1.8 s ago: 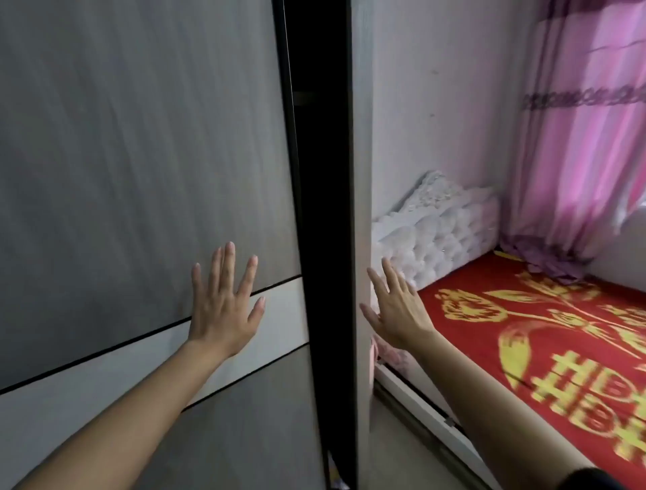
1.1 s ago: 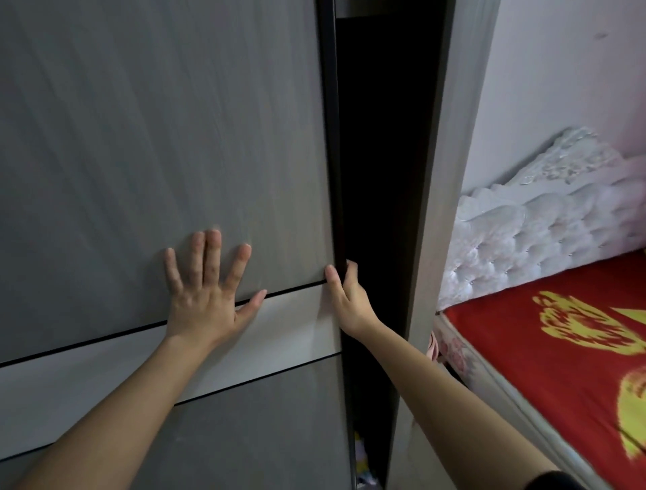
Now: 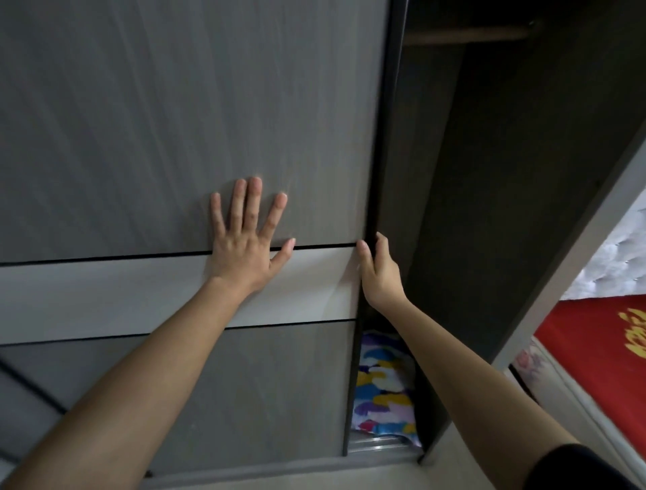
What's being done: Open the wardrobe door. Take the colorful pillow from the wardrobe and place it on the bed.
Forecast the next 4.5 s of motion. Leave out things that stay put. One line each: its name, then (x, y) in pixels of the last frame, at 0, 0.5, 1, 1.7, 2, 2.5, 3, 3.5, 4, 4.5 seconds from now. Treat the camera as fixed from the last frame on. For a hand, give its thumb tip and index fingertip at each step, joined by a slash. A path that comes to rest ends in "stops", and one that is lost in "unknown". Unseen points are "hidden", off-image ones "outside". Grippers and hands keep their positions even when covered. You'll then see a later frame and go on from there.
gray sliding wardrobe door: (182, 242) (86, 259) (13, 260) (267, 406) (267, 406) (267, 406) (267, 406) (267, 406) (267, 406) hidden
colorful patterned pillow: (385, 389) (385, 389) (385, 389) (385, 389) (385, 389) (385, 389) (385, 389) (385, 389) (342, 360) (354, 330)
left hand: (290, 238)/(277, 190) (172, 280)/(161, 223) (99, 297)/(75, 232) (220, 278)/(225, 237) (309, 283)/(315, 250) (354, 283)/(349, 261) (339, 366)/(336, 349) (328, 420)/(326, 389) (317, 393)/(326, 380) (330, 362)/(338, 344)
right hand: (361, 241)/(373, 231) (265, 268)/(277, 225) (193, 282)/(198, 232) (274, 294)/(278, 267) (380, 308)/(396, 279) (410, 301)/(419, 281) (380, 380)/(388, 363) (355, 420)/(359, 392) (356, 410)/(359, 385) (373, 367)/(371, 349)

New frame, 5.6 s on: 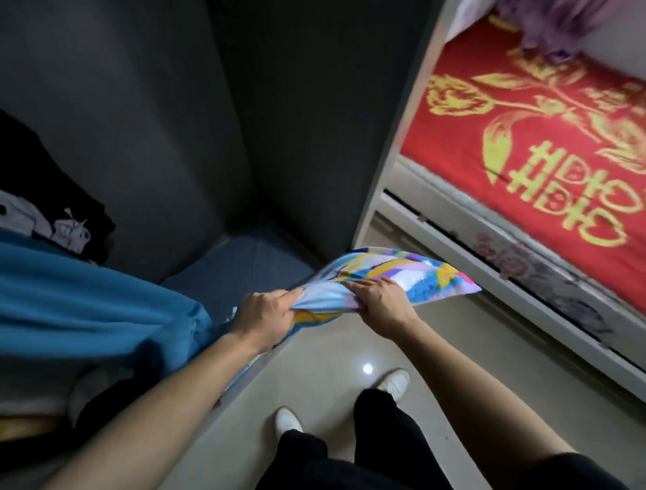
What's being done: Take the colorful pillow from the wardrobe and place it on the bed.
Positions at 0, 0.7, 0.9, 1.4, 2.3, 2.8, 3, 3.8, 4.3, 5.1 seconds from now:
colorful patterned pillow: (333, 293) (546, 298) (594, 278) (574, 169) (522, 58) (495, 18) (482, 22) (447, 116) (444, 115) (455, 79)
left hand: (290, 308)/(302, 290) (560, 273)/(568, 265) (617, 252)/(584, 240) (565, 137)/(566, 139) (538, 10)/(537, 12) outside outside (436, 98)/(427, 100) (425, 84)/(419, 89) (440, 47)/(431, 47)
right hand: (356, 304)/(344, 283) (600, 275)/(609, 299) (645, 242)/(645, 263) (634, 132)/(632, 148) (573, 22)/(576, 28) outside outside (461, 122)/(474, 124) (460, 121)/(484, 119) (475, 73)/(487, 74)

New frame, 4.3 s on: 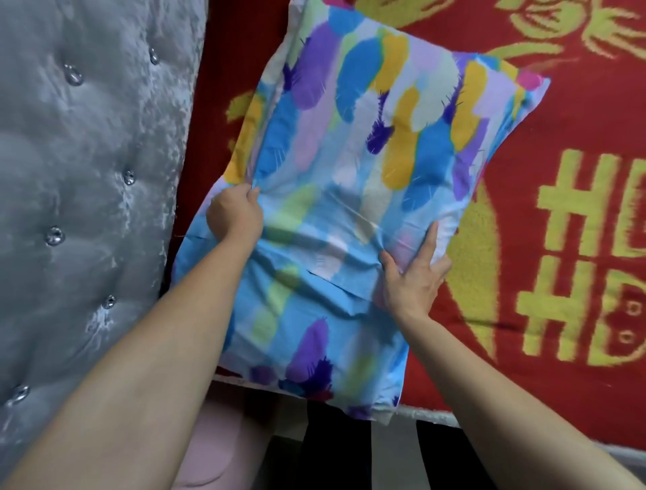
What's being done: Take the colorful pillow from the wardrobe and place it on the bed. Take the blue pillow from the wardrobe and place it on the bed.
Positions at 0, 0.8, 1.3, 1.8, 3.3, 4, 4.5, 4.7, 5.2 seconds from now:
colorful patterned pillow: (338, 207) (317, 70) (311, 83) (302, 109) stops
left hand: (252, 187)/(248, 201) (216, 57)/(199, 49) (251, 174)/(225, 145) (280, 216)/(249, 190) unknown
right hand: (383, 251)/(437, 223) (357, 81)/(390, 51) (336, 194)/(363, 159) (354, 222)/(370, 183) unknown

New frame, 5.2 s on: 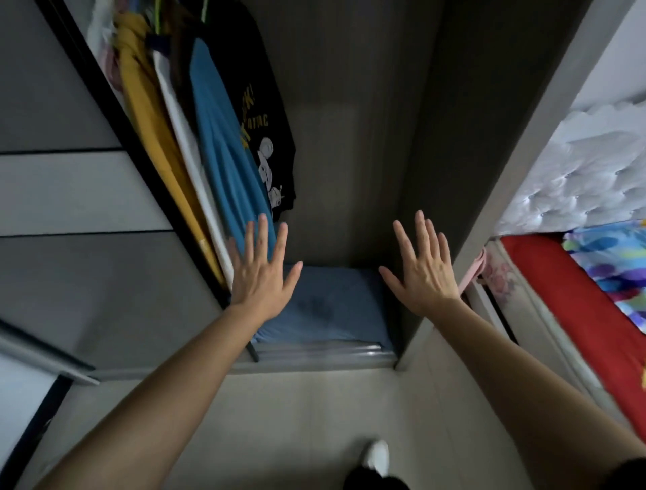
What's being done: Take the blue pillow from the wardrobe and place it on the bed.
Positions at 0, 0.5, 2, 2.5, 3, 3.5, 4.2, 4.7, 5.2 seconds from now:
plain blue pillow: (318, 306) (318, 306) (318, 292) (321, 304) (335, 323) (371, 391) outside outside outside
left hand: (299, 262)/(279, 224) (312, 258)/(300, 236) (304, 318)/(306, 303) (306, 321)/(317, 306) (312, 319)/(325, 311) (361, 378)/(383, 379) (620, 412)/outside outside outside
right hand: (384, 266)/(402, 222) (356, 268)/(369, 242) (344, 317)/(334, 303) (347, 325)/(341, 309) (360, 333)/(354, 319) (404, 450)/(418, 424) outside outside outside

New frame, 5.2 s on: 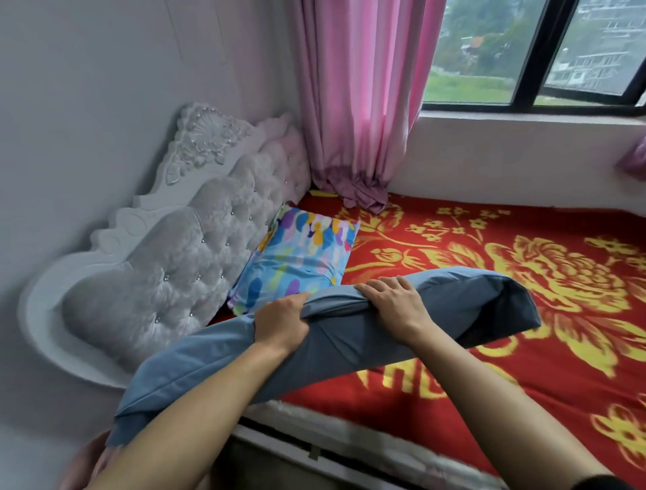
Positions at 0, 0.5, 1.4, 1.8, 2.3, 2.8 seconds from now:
plain blue pillow: (333, 333) (303, 244) (308, 240) (303, 252) (303, 248) (290, 247)
left hand: (300, 319)/(312, 297) (280, 235)/(285, 220) (277, 239)/(273, 240) (269, 256)/(260, 256) (268, 247)/(263, 254) (253, 255)/(244, 264)
right hand: (375, 300)/(358, 288) (335, 237)/(340, 208) (302, 254)/(315, 249) (296, 269)/(304, 261) (327, 260)/(334, 274) (317, 257)/(328, 269)

